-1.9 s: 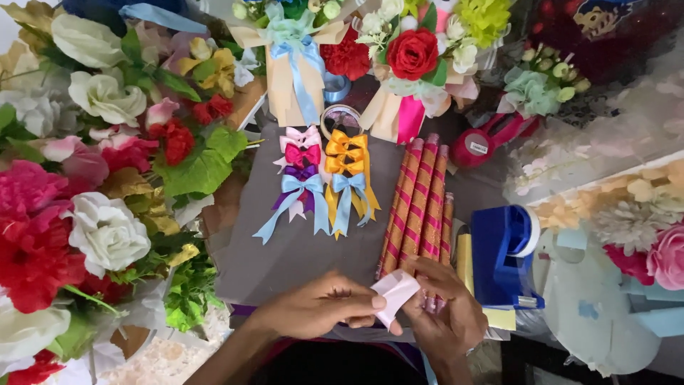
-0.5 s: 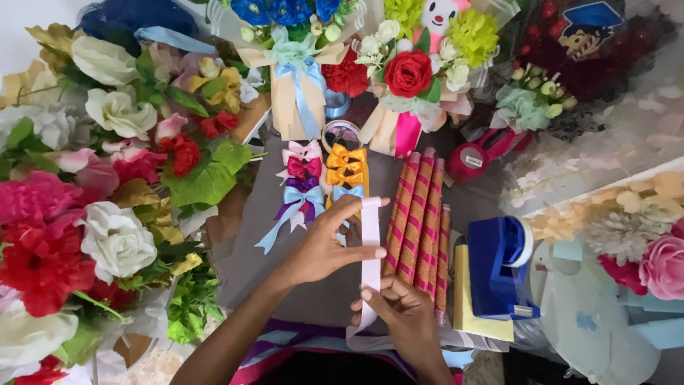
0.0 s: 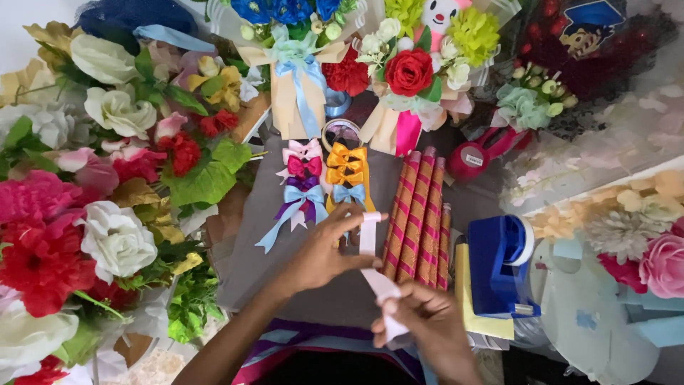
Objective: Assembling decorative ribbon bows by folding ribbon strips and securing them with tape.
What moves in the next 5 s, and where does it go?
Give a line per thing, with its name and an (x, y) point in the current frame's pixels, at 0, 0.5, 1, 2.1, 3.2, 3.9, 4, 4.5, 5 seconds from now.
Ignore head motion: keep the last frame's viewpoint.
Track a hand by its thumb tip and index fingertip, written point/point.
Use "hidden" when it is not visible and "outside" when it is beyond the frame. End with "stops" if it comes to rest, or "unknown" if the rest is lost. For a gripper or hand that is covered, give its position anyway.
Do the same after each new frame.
pale pink satin ribbon: (374, 273) (404, 253) (394, 278) (367, 260) (398, 272) (395, 287) (389, 296) (365, 258) (376, 261)
left hand: (379, 264)/(384, 218) (385, 313)/(402, 265) (395, 330)/(400, 285) (377, 248)/(382, 202) (389, 305)/(397, 269) (399, 321)/(403, 288) (397, 333)/(402, 283) (374, 280)/(375, 228) (381, 272)/(382, 235)
right hand: (384, 303)/(379, 304) (424, 202)/(411, 203) (396, 215)/(383, 211) (360, 316)/(363, 334) (434, 229)/(419, 234) (404, 225)/(390, 225) (425, 222)/(400, 224) (376, 279)/(370, 288) (388, 287)/(391, 279)

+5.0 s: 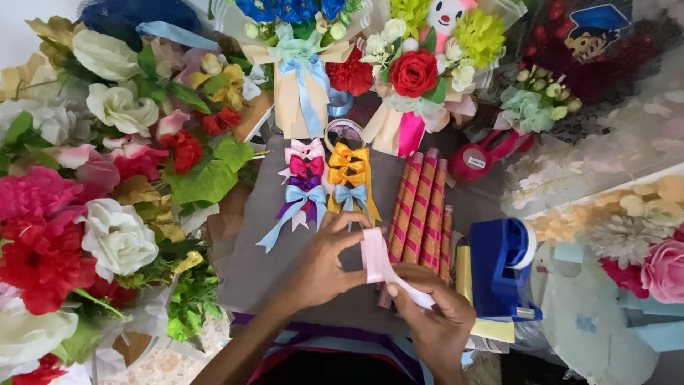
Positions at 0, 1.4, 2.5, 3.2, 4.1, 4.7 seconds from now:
pale pink satin ribbon: (378, 262) (375, 271) (378, 272) (385, 277) (377, 284) (378, 295)
left hand: (382, 273)/(384, 236) (389, 291)/(389, 248) (382, 291)/(390, 246) (388, 297)/(393, 271) (382, 305)/(388, 282) (384, 318)/(393, 291)
right hand: (390, 289)/(393, 281) (362, 288)/(373, 251) (399, 280)/(399, 292) (387, 262)/(398, 256) (383, 283)/(374, 267) (382, 295)/(379, 303)

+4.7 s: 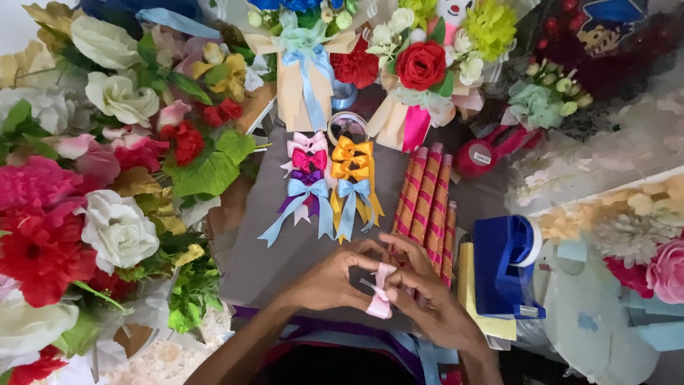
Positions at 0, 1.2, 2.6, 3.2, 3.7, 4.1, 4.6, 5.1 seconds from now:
pale pink satin ribbon: (382, 291) (385, 281) (376, 261) (375, 272) (371, 276) stops
left hand: (388, 315)/(397, 288) (391, 302)/(394, 284) (387, 272)/(381, 259) (378, 291)/(385, 251) (378, 295)/(382, 265) (377, 296)/(385, 261) (375, 296)/(383, 259) (374, 302)/(384, 256)
right hand: (386, 291)/(383, 299) (382, 290)/(387, 286) (389, 269)/(387, 264) (429, 264)/(427, 242) (386, 284)/(381, 287) (387, 274)/(381, 276) (391, 279)/(387, 281) (383, 284)/(379, 287)

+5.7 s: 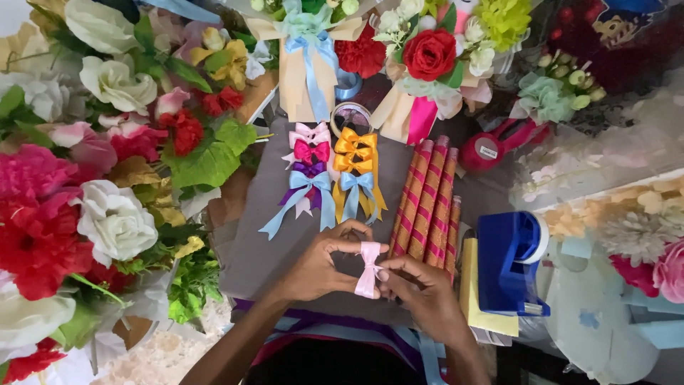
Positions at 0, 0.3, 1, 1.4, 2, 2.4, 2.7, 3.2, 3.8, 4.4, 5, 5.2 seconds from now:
pale pink satin ribbon: (370, 269) (368, 271) (373, 265) (373, 267) (369, 272) (357, 278) (357, 269) (367, 267) (361, 246) (362, 243) (366, 227) (378, 242)
left hand: (374, 293)/(386, 251) (371, 294)/(383, 248) (380, 281)/(389, 247) (380, 283)/(389, 253) (366, 280)/(379, 271) (354, 272)/(359, 289) (364, 265)/(372, 267) (356, 259)/(359, 253) (361, 236)/(367, 236) (366, 228)/(368, 217) (362, 222)/(365, 207) (378, 240)/(379, 226)
right hand: (382, 277)/(373, 268) (386, 273)/(381, 284) (386, 264)/(386, 252) (383, 264)/(382, 260) (379, 268)/(380, 271) (366, 283)/(369, 279) (368, 271)/(369, 278) (377, 268)/(380, 263) (387, 268)/(392, 272) (382, 253)/(374, 267) (422, 249)/(422, 237) (396, 245)/(392, 238)

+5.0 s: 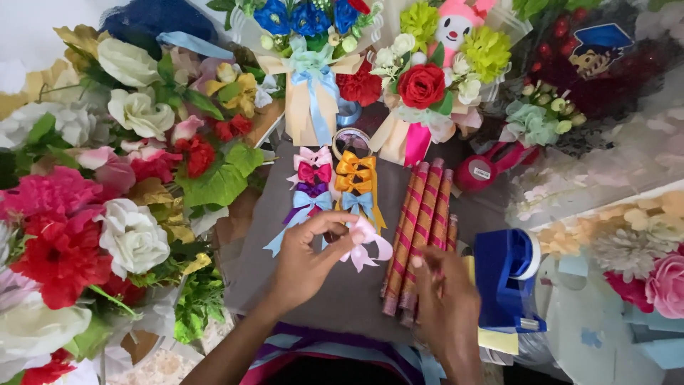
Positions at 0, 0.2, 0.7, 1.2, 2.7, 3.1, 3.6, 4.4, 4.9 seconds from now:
pale pink satin ribbon: (364, 241) (375, 254) (378, 258) (375, 253) (373, 262) (363, 255) (310, 230) (311, 218) (313, 218)
left hand: (361, 235)/(364, 222) (376, 252)/(377, 240) (380, 255)/(382, 248) (377, 255)/(378, 245) (362, 278)/(368, 277) (346, 264)/(348, 267) (301, 223)/(304, 226) (300, 212)/(299, 196) (334, 356)/(342, 355)
right hand: (418, 262)/(419, 252) (393, 258)/(389, 251) (387, 260)/(383, 252) (383, 255)/(382, 249) (386, 247)/(384, 246) (377, 247)/(377, 244) (327, 240)/(327, 238) (326, 231)/(326, 222) (336, 355)/(337, 354)

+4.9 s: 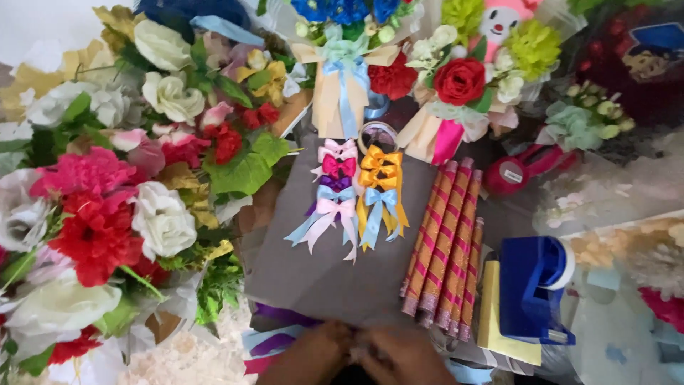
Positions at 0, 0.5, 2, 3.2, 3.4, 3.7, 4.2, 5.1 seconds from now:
light blue ribbon strip: hidden hidden (381, 345) (419, 287) (420, 272) (414, 288) (419, 313) (430, 291)
left hand: (351, 353)/(359, 352) (361, 358)/(363, 348) (363, 337)/(361, 353) (375, 314)/(376, 336) (363, 296)/(375, 310) (388, 311)/(398, 330) (403, 325)/(424, 344) (435, 310)/(450, 314)
right hand: (357, 353)/(359, 353) (379, 363)/(378, 343) (416, 359)/(417, 340) (488, 262)/(482, 288) (486, 256)/(478, 250) (454, 292)/(458, 249) (458, 298)/(451, 275) (436, 285)/(426, 265)

